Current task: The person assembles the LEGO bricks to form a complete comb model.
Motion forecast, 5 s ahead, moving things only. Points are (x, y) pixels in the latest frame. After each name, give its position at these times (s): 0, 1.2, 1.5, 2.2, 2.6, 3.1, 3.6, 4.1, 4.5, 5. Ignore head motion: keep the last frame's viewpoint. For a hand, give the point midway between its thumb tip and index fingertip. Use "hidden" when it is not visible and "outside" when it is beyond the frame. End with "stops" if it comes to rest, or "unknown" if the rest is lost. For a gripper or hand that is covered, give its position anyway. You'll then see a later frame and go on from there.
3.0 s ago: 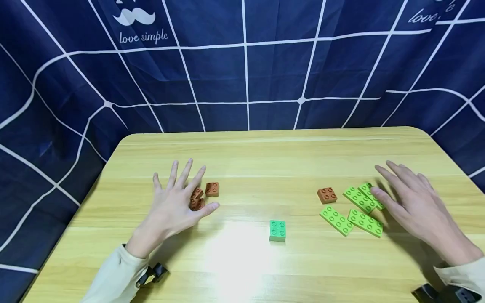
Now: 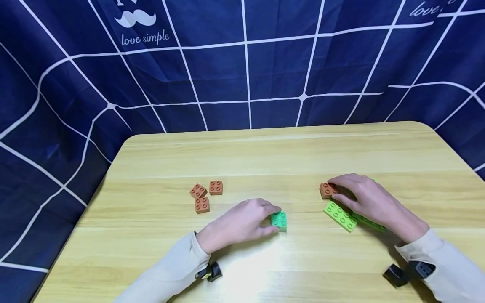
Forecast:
green 2x2 brick: (279, 221) (278, 213) (276, 210) (277, 210) (276, 212) stops
brown 2x2 brick: (328, 190) (311, 188) (309, 190) (293, 196) (286, 202) (279, 206) stops
left hand: (287, 223) (286, 212) (285, 211) (284, 212) (284, 216) (280, 209) (283, 206) stops
right hand: (339, 191) (321, 187) (321, 188) (302, 195) (295, 202) (287, 205) (285, 204) stops

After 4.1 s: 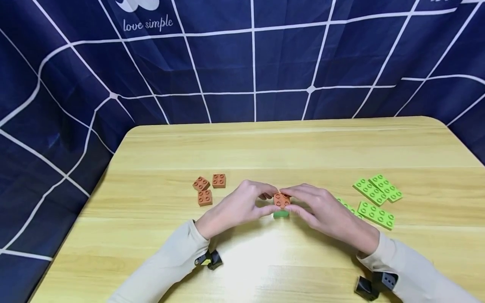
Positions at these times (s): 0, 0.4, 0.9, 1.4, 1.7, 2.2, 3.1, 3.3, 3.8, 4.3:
lime green 2x4 plate: (348, 209) (348, 209) (348, 209) (348, 209) (348, 209) (348, 209) (348, 209) (348, 209) (341, 210) (330, 195)
right hand: (291, 199) (292, 198) (291, 198) (292, 199) (290, 197) (293, 199) (341, 206) (352, 208) (350, 211) (338, 197)

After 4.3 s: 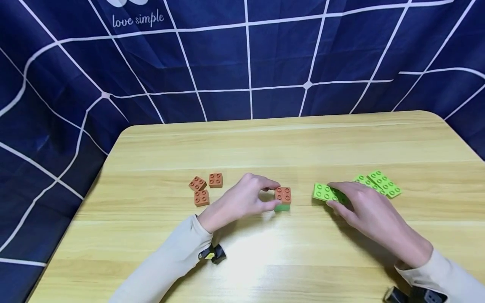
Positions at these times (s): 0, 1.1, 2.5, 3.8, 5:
lime green 2x4 plate: (329, 194) (298, 188) (297, 191) stops
right hand: (337, 194) (304, 186) (299, 189) stops

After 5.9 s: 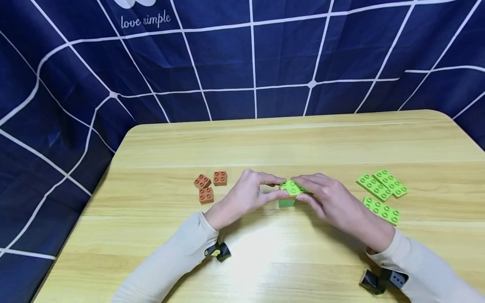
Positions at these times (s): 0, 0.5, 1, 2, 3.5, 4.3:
brown 2x2 brick: (220, 178) (220, 178) (220, 178) (231, 179) (289, 190) (287, 186)
left hand: (295, 189) (260, 184) (220, 189) (237, 183) (293, 192) (292, 187)

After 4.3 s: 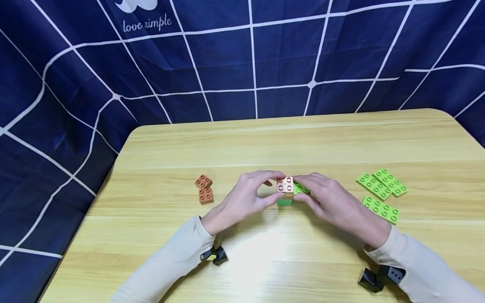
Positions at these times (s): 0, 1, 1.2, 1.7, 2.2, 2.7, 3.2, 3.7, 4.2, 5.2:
right hand: (298, 187) (292, 183) (293, 184) (294, 185) (294, 183) (295, 181) (296, 179) (296, 181) (296, 181) (323, 172)

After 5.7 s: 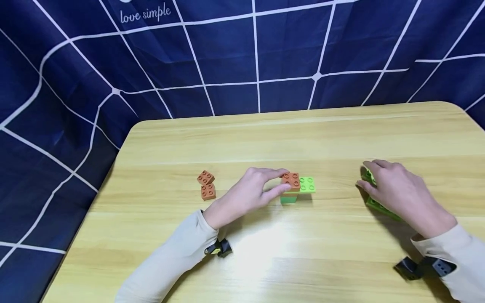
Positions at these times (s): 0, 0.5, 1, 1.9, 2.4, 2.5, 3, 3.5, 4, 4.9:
lime green 2x4 plate: (373, 178) (378, 180) (378, 179) (358, 168) (352, 170) (351, 170) (348, 169) (334, 170) (317, 180) (301, 183)
right hand: (371, 173) (385, 176) (389, 182) (365, 163) (359, 163) (358, 164) (356, 162) (340, 162) (330, 172) (316, 177)

